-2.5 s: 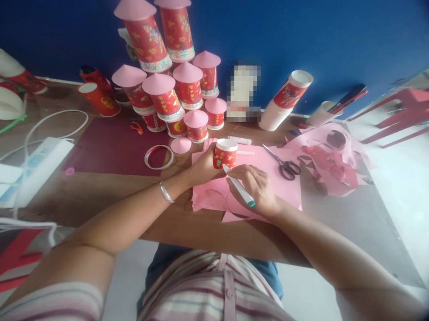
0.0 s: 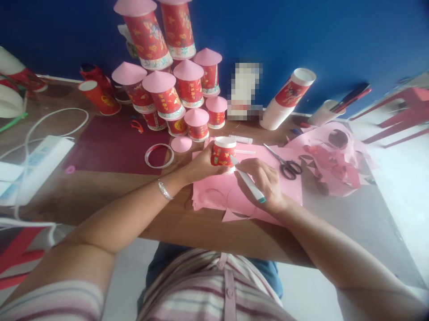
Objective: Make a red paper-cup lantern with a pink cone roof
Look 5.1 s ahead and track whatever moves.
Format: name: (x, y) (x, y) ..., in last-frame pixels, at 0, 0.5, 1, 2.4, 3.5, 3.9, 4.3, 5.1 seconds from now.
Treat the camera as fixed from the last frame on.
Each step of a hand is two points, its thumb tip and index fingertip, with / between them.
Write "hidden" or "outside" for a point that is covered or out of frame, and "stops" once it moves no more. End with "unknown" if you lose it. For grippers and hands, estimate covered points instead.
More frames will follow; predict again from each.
white marker with teal end: (249, 181) (246, 181) (245, 183) (240, 186) (245, 182) (246, 181) (248, 182) (250, 184)
right hand: (240, 173)/(232, 167) (239, 174)/(231, 170) (236, 176)/(232, 174) (237, 178)/(226, 174) (240, 173)/(232, 169) (242, 172)/(233, 168) (243, 171)/(234, 169) (240, 175)/(235, 172)

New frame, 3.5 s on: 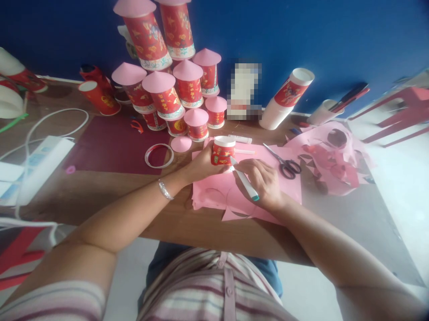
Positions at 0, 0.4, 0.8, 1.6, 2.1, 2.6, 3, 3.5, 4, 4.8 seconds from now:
white marker with teal end: (245, 181) (246, 181) (247, 182) (249, 183) (247, 187) (259, 174) (250, 186) (239, 190) (245, 181) (254, 177)
left hand: (236, 167)/(229, 151) (236, 166)/(230, 151) (234, 167)/(227, 151) (233, 167)/(225, 150) (234, 166)/(223, 148) (228, 166)/(232, 145) (233, 164)/(225, 150) (236, 165)/(224, 143) (234, 164)/(227, 143) (237, 164)/(222, 141)
right hand: (240, 173)/(231, 168) (241, 171)/(232, 168) (243, 171)/(234, 168) (240, 174)/(234, 171) (234, 178)/(232, 175) (244, 169)/(243, 163) (236, 178)/(234, 175) (227, 184)/(224, 180) (234, 175)/(230, 169) (239, 173)/(239, 166)

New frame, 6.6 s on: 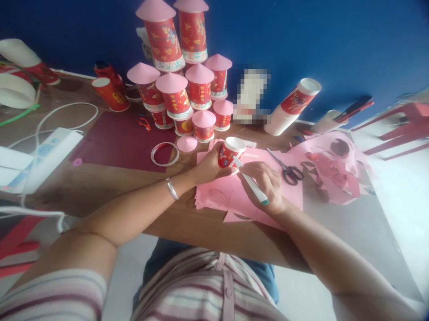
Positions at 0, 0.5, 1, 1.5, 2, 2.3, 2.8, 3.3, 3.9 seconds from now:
white marker with teal end: (251, 182) (250, 182) (253, 180) (259, 179) (262, 177) (262, 177) (260, 178) (257, 181) (257, 183)
left hand: (241, 172)/(231, 149) (242, 173)/(232, 152) (242, 170)/(232, 148) (239, 171)/(234, 158) (235, 170)/(234, 158) (234, 169)/(237, 157) (234, 169)/(233, 162) (233, 168)/(232, 160) (234, 166)/(230, 156)
right hand: (241, 175)/(238, 170) (241, 176)/(235, 169) (245, 173)/(240, 168) (246, 169)/(244, 167) (248, 168)/(245, 166) (248, 167)/(247, 167) (247, 169)/(245, 168) (245, 172)/(242, 171) (243, 174)/(240, 172)

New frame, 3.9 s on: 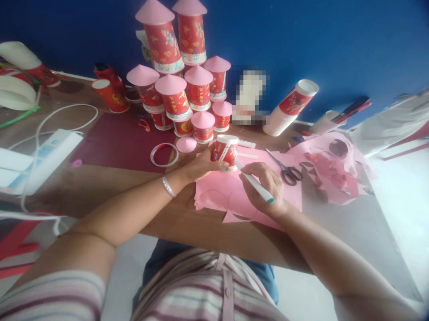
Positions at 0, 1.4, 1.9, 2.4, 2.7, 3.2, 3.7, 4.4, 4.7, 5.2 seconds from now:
white marker with teal end: (256, 184) (243, 186) (242, 187) (242, 187) (242, 187) (246, 184) (249, 183) (251, 183) (246, 189) (244, 186)
left hand: (232, 166)/(229, 157) (241, 174)/(229, 150) (243, 172)/(227, 150) (244, 170)/(228, 152) (243, 170)/(229, 150) (234, 166)/(226, 152) (234, 166)/(231, 152) (234, 167)/(230, 155) (233, 168)/(228, 152) (240, 173)/(229, 150)
right hand: (242, 175)/(239, 173) (240, 179)/(229, 171) (239, 180)/(228, 173) (235, 179)/(229, 174) (235, 180)/(229, 173) (238, 176)/(233, 172) (241, 174)/(237, 170) (243, 175)/(238, 170) (238, 181)/(231, 177) (239, 180)/(230, 174)

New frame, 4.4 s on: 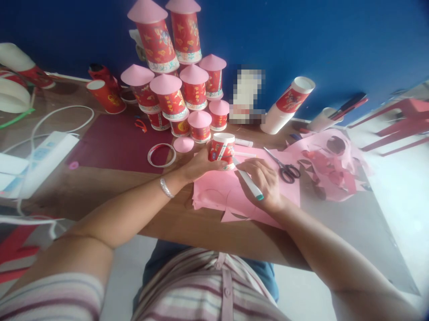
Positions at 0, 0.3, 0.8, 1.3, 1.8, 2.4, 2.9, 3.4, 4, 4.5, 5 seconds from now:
left hand: (232, 166)/(227, 154) (231, 168)/(225, 151) (237, 172)/(226, 149) (238, 168)/(227, 150) (235, 168)/(228, 155) (232, 168)/(229, 153) (229, 166)/(230, 154) (229, 169)/(229, 158) (230, 168)/(229, 156) (234, 172)/(231, 152) (236, 173)/(233, 152)
right hand: (241, 173)/(235, 169) (235, 180)/(229, 176) (236, 179)/(227, 173) (239, 176)/(231, 170) (241, 174)/(234, 169) (243, 173)/(236, 167) (240, 176)/(235, 173) (243, 175)/(236, 171) (242, 175)/(236, 172) (241, 175)/(235, 171) (242, 175)/(234, 169)

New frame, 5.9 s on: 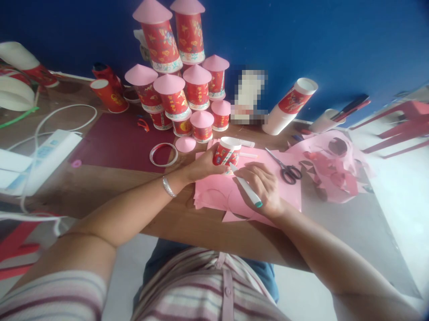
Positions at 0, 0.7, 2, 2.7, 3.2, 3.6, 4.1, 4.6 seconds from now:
red patterned paper cup: (227, 153) (227, 153) (235, 151) (232, 151) (241, 161) (240, 162) (235, 164) (229, 160)
white marker with teal end: (247, 187) (250, 187) (260, 156) (260, 157) (267, 154) (266, 152) (259, 157) (263, 157)
left hand: (233, 171)/(230, 155) (236, 169)/(230, 152) (235, 171)/(231, 139) (235, 172)/(229, 135) (240, 188)/(238, 140) (226, 148)/(217, 157) (238, 180)/(240, 148) (237, 170)/(232, 148)
right hand: (239, 179)/(232, 175) (246, 179)/(234, 177) (246, 160)/(253, 151) (246, 159)/(250, 150) (248, 161)/(259, 146) (248, 163)/(256, 147) (241, 170)/(249, 152) (248, 160)/(252, 151)

